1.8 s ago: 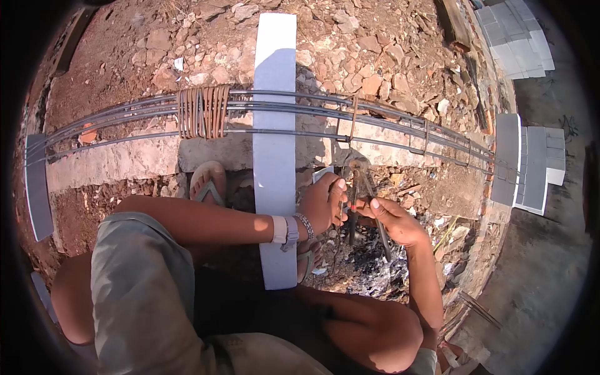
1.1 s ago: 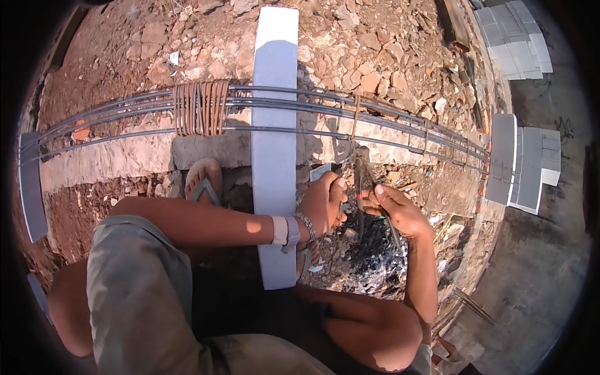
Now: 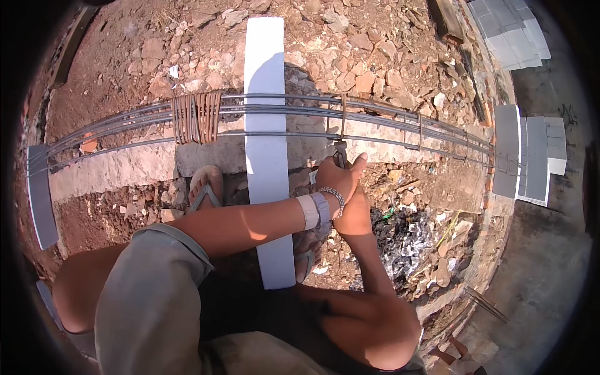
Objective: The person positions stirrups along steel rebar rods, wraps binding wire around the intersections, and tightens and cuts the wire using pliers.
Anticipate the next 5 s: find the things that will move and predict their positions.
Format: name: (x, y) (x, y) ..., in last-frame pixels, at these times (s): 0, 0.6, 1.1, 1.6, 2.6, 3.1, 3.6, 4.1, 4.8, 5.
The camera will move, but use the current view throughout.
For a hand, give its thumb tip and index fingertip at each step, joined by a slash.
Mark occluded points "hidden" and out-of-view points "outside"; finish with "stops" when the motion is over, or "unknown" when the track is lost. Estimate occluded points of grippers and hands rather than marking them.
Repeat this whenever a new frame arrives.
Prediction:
long-handled steel pliers: (343, 173) (347, 191) (351, 183) (366, 176) (359, 177) (353, 192) (349, 181) (345, 195) (350, 189) (344, 195)
left hand: (362, 153)/(346, 168) (361, 151)/(353, 169) (376, 120)/(366, 95) (346, 104)/(332, 98) (347, 107)/(330, 97) (347, 105)/(331, 99) (348, 107)/(332, 101) (346, 108)/(334, 101) (348, 106)/(331, 97) (350, 105)/(334, 95)
right hand: (333, 199)/(350, 179) (361, 216)/(339, 221) (351, 212)/(351, 214) (366, 205)/(377, 199) (358, 201)/(378, 195) (365, 226)/(345, 211) (342, 207)/(358, 203) (366, 226)/(345, 221) (348, 224)/(350, 207) (361, 226)/(336, 207)

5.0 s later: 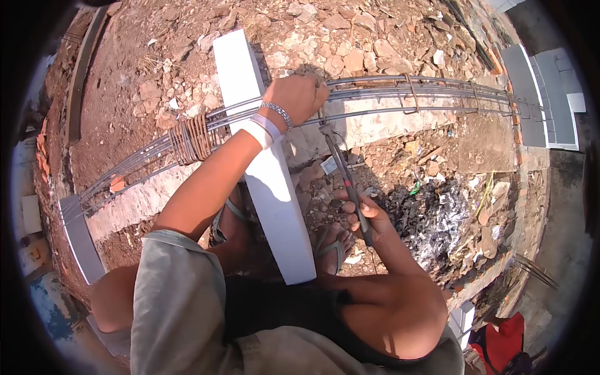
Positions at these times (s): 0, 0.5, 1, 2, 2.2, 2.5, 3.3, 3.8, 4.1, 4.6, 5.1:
long-handled steel pliers: (347, 178) (374, 155) (374, 186) (349, 183) stops
thin binding wire: hidden hidden hidden hidden hidden hidden (358, 90) (324, 83) (323, 83) (311, 82) (315, 77)
left hand: (324, 87)/(309, 82) (326, 87)/(307, 92) (326, 89)/(305, 83) (328, 86)/(307, 79) (330, 81)/(313, 76) (326, 77)/(307, 87) (325, 80)/(311, 80) (326, 77)/(318, 91) (323, 78)/(316, 84) (302, 56)/(309, 71) (313, 73)/(300, 86)
right hand: (368, 207)/(341, 192) (375, 183)/(387, 177) (362, 198)/(370, 199) (360, 184)/(365, 188) (360, 180)/(368, 184) (376, 174)/(374, 178) (370, 97)/(370, 101) (332, 90)/(339, 89) (325, 93)/(334, 90) (309, 96)/(323, 95) (313, 98)/(326, 96)

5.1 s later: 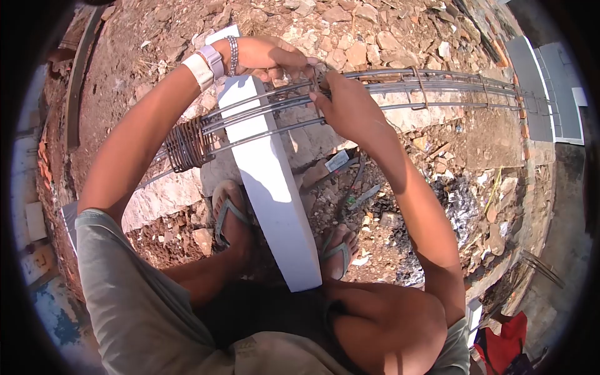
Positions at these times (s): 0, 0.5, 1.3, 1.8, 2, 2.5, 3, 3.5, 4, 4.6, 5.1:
thin binding wire: (316, 71) (318, 82) (311, 85) (318, 80) (315, 82) (315, 80) (328, 82) (326, 88) (322, 84) (326, 85) (313, 73)
left hand: (313, 67)/(300, 82) (310, 91)/(305, 79) (309, 92)/(291, 99) (301, 74)/(299, 83) (296, 83)/(292, 93) (299, 78)/(299, 88) (308, 69)/(296, 76) (311, 66)/(299, 74) (311, 67)/(300, 75) (311, 67)/(301, 74) (313, 62)/(304, 69)
right hand: (314, 95)/(328, 92) (317, 98)/(328, 92) (320, 97)/(332, 100) (338, 94)/(333, 86) (337, 93)/(335, 86) (334, 95)/(331, 87) (325, 90)/(323, 91) (320, 89)/(327, 91) (320, 88)/(312, 78) (320, 86)/(317, 73) (327, 87)/(311, 75)

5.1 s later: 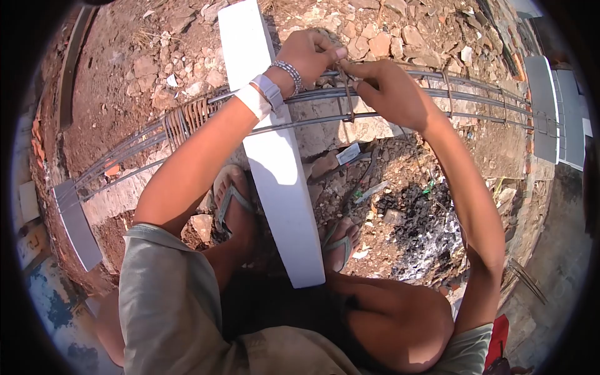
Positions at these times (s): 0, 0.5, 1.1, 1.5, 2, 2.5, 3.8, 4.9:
long-handled steel pliers: (364, 174) (364, 174) (364, 174) (364, 174) (364, 174) (364, 174) (363, 180) (349, 191)
thin binding wire: (345, 64) (358, 64) (337, 54) (344, 56) (352, 58) (348, 58) hidden hidden
left hand: (345, 52)/(333, 57) (353, 53)/(342, 58) (345, 65)/(345, 57) unknown
right hand: (363, 84)/(344, 67) (383, 87)/(375, 82) (324, 26)/(328, 24) unknown

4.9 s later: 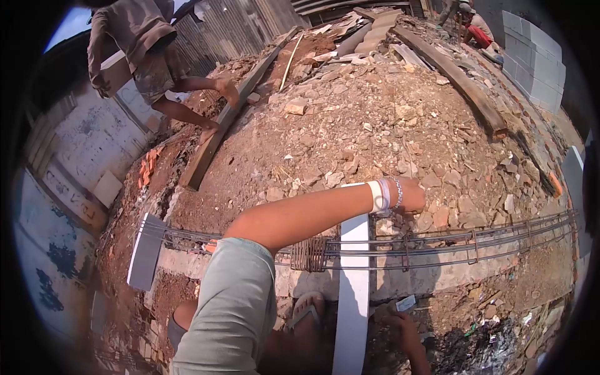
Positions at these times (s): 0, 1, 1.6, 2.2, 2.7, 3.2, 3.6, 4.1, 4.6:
long-handled steel pliers: (397, 323) (433, 202) (451, 205) (434, 204) (429, 206) (425, 199) (420, 200) (416, 197) (429, 203)
thin binding wire: hidden (406, 184) (404, 198) (402, 202) (401, 205) (403, 204) hidden hidden hidden
left hand: (410, 213)/(406, 204) (405, 208)/(402, 197) (402, 207)/(402, 199) (403, 206)/(402, 199) (400, 206)/(400, 198) (403, 206)/(404, 194) (415, 197)/(410, 189) (424, 192)/(422, 196) (442, 203)/(438, 207)
right hand: (390, 327)/(389, 320) (432, 184)/(432, 168) (456, 187)/(459, 167) (436, 186)/(439, 169) (431, 186)/(430, 168) (422, 160)/(420, 167) (411, 155)/(410, 162) (417, 146)/(415, 154) (446, 146)/(431, 149)

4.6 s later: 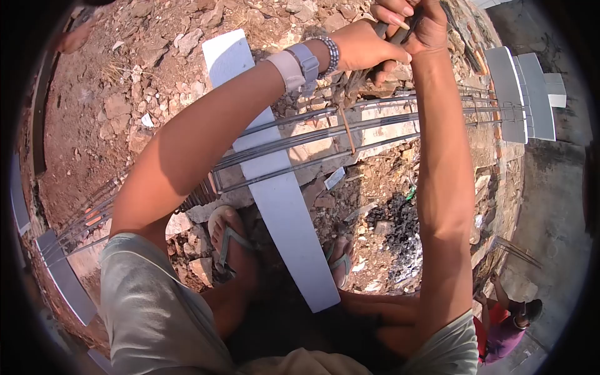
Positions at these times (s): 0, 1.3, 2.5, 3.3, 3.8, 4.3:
long-handled steel pliers: (380, 54) (389, 60) (401, 84) (378, 60) (374, 65) (369, 70)
left hand: (411, 60)/(396, 63) (403, 76)/(384, 73) (400, 105)/(388, 96) (410, 55)/(412, 61) unknown
right hand: outside (412, 8)/(411, 21) (465, 67)/(452, 72) (387, 0)/(391, 10) unknown

